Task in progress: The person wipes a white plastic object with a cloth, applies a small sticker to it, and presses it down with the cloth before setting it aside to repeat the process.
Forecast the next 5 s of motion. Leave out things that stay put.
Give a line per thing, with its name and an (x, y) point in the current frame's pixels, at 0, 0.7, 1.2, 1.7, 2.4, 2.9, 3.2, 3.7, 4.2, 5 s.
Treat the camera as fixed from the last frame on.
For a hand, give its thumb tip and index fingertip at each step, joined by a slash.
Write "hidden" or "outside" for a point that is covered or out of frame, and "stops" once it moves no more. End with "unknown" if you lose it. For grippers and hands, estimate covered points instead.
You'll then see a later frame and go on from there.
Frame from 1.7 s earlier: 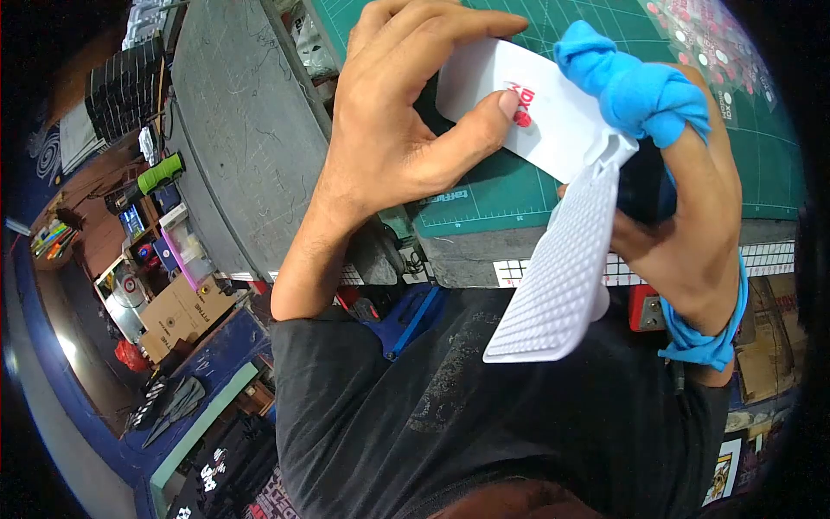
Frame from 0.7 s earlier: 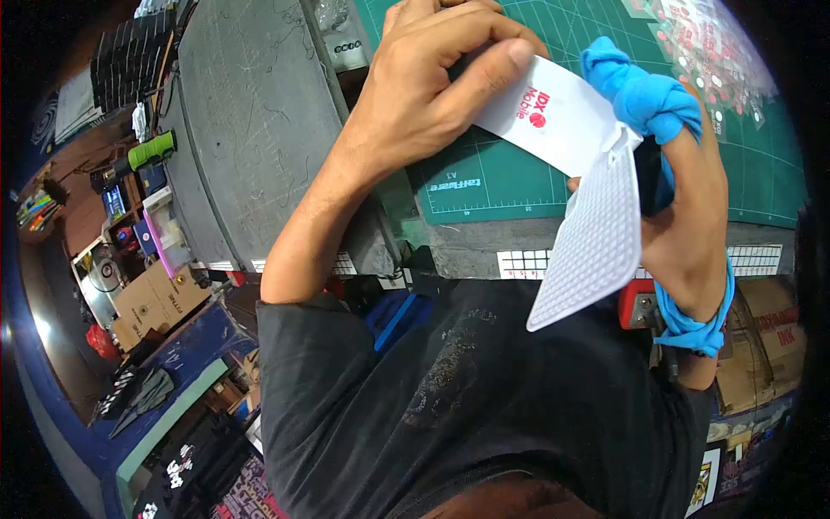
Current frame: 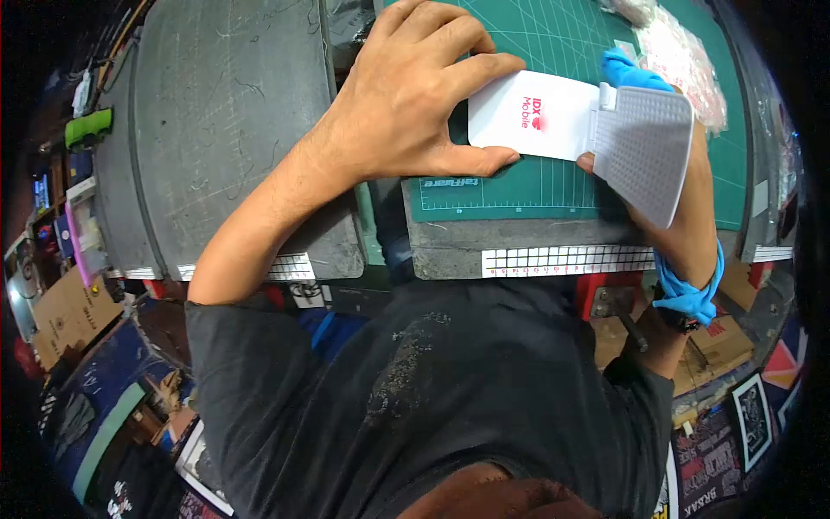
white plastic phone stand: (586, 127) (601, 113) (594, 107) (597, 109) (603, 110) (604, 106) (584, 96) outside hidden hidden
blue cloth: (632, 74) (583, 151) (561, 124) (557, 138) (546, 117) hidden (685, 17) hidden hidden hidden
left hand: (509, 151)/(513, 62) (500, 143)/(480, 78) (502, 145)/(480, 75) (495, 155)/(474, 84) (505, 158)/(482, 76) (505, 158)/(488, 79) (491, 152)/(479, 58) (432, 24)/outside (459, 54)/(432, 5) (459, 56)/(433, 7)
right hand: (600, 154)/(616, 84) (584, 212)/(577, 173) (578, 186)/(553, 134) (576, 195)/(553, 154) (565, 180)/(556, 147) (671, 210)/(721, 82) (641, 171)/(637, 17) unknown

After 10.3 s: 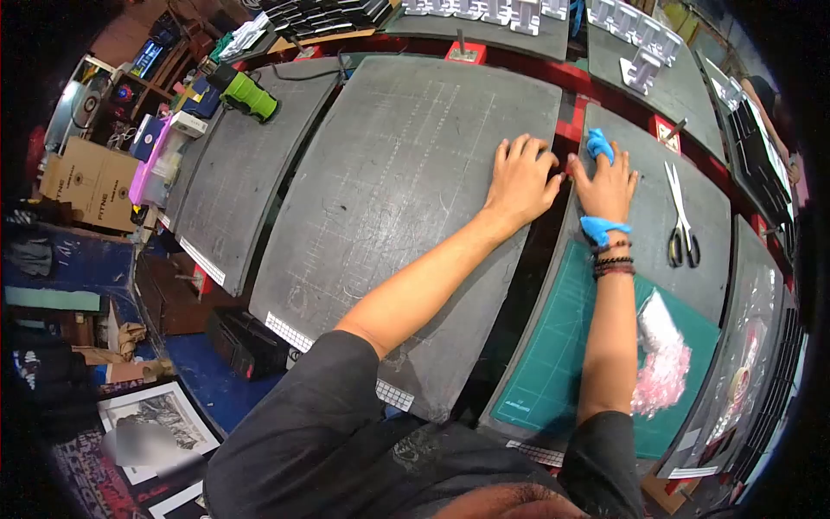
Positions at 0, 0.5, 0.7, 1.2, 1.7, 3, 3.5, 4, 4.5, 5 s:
white plastic phone stand: outside outside outside outside (396, 7) (521, 446) (525, 454) (554, 401) (552, 423) (550, 418)
blue cloth: (599, 145) (600, 145) (602, 144) (602, 144) (602, 145) hidden (610, 518) (597, 502) (609, 500) (621, 498)
left hand: (556, 180)/(552, 165) (477, 35)/(461, 28) outside outside (378, 4)/outside (506, 437)/(535, 442) (521, 450)/(544, 451) (533, 411)/(556, 392) (538, 431)/(557, 403) (534, 435)/(558, 401)

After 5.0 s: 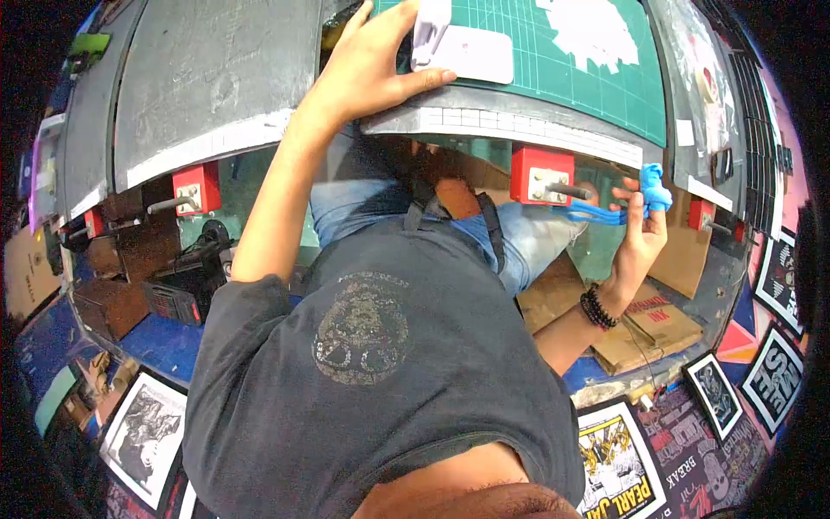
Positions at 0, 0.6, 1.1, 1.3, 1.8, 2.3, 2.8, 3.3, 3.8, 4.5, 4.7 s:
white plastic phone stand: (454, 45) (441, 44) (434, 45) (438, 43) (448, 49) (455, 42) stops
blue cloth: (654, 191) (684, 121) (678, 116) (679, 115) (675, 117) (670, 114) (672, 110) (675, 117) stops
left hand: (447, 74)/(438, 3) (444, 77)/(446, 10) (441, 86)/(420, 13) (439, 86)/(421, 12) (444, 79)/(404, 6) (404, 195)/(399, 192) (427, 193)/(427, 192) (431, 188)/(429, 177) (423, 199)/(424, 179) (444, 206)/(447, 173) (438, 202)/(442, 167)
right hand: (638, 193)/(638, 175) (659, 114)/(670, 109) (651, 104)/(669, 104) (652, 106)/(671, 103) (651, 106)/(669, 105) (650, 104)/(665, 101) (655, 105)/(669, 104) (656, 111)/(667, 113) stops

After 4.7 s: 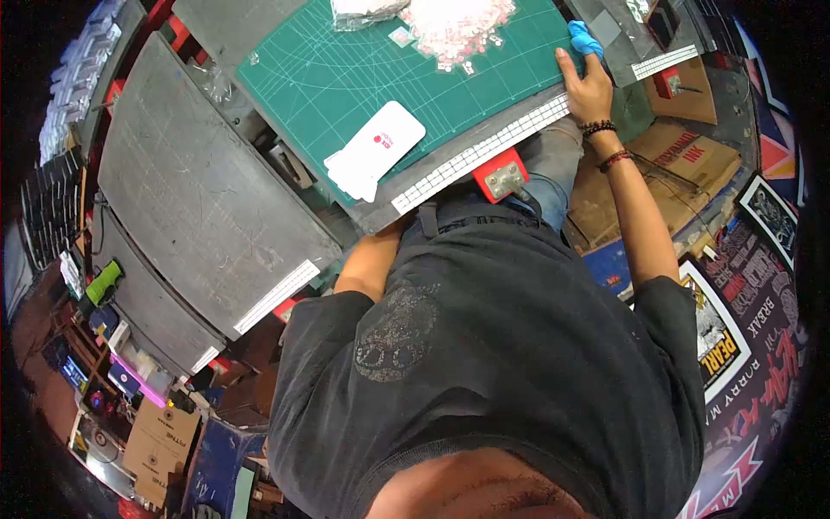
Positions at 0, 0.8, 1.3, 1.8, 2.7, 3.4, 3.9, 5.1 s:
white plastic phone stand: (371, 152) (371, 152) (371, 152) (371, 152) (378, 130) (379, 125) stops
blue cloth: (584, 40) (583, 42) (584, 43) (582, 46) (465, 86) (412, 117) (410, 117) (402, 126)
left hand: (445, 204)/(432, 170) (451, 177)/(431, 141) (436, 191)/(425, 176) (376, 252)/(328, 215) (407, 149)/(342, 125) (392, 145)/(345, 125) stops
right hand: (559, 51)/(574, 36) (560, 51)/(575, 32) (561, 51)/(576, 33) (560, 51)/(571, 33) (467, 111)/(466, 94) (419, 142)/(426, 129) (427, 155)/(419, 130) (424, 180)/(412, 139)

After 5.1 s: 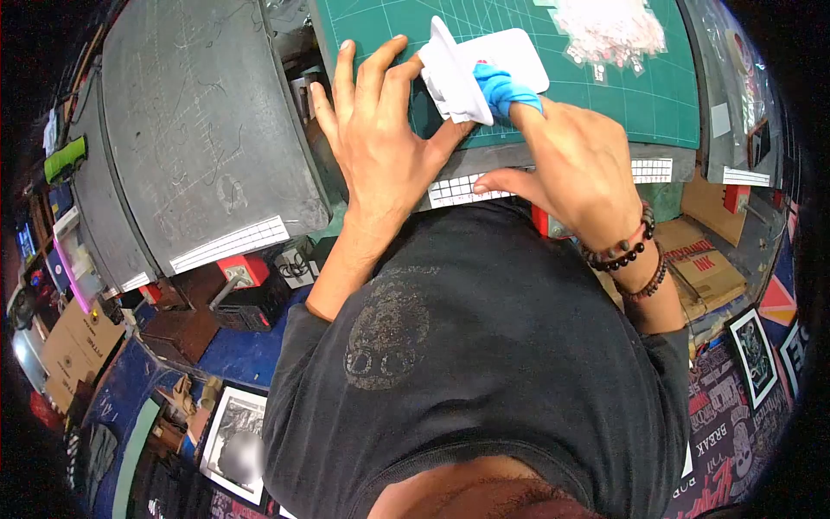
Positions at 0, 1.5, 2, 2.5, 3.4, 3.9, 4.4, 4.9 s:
blue cloth: (504, 91) (507, 86) (511, 88) (503, 71) (494, 83) (495, 69) (511, 79) (518, 87)
right hand: (494, 177)/(512, 114) (487, 176)/(508, 110) (497, 171)/(525, 117) (497, 156)/(521, 100) (483, 168)/(517, 112) (486, 154)/(515, 103) (492, 158)/(525, 108) (500, 161)/(531, 112)

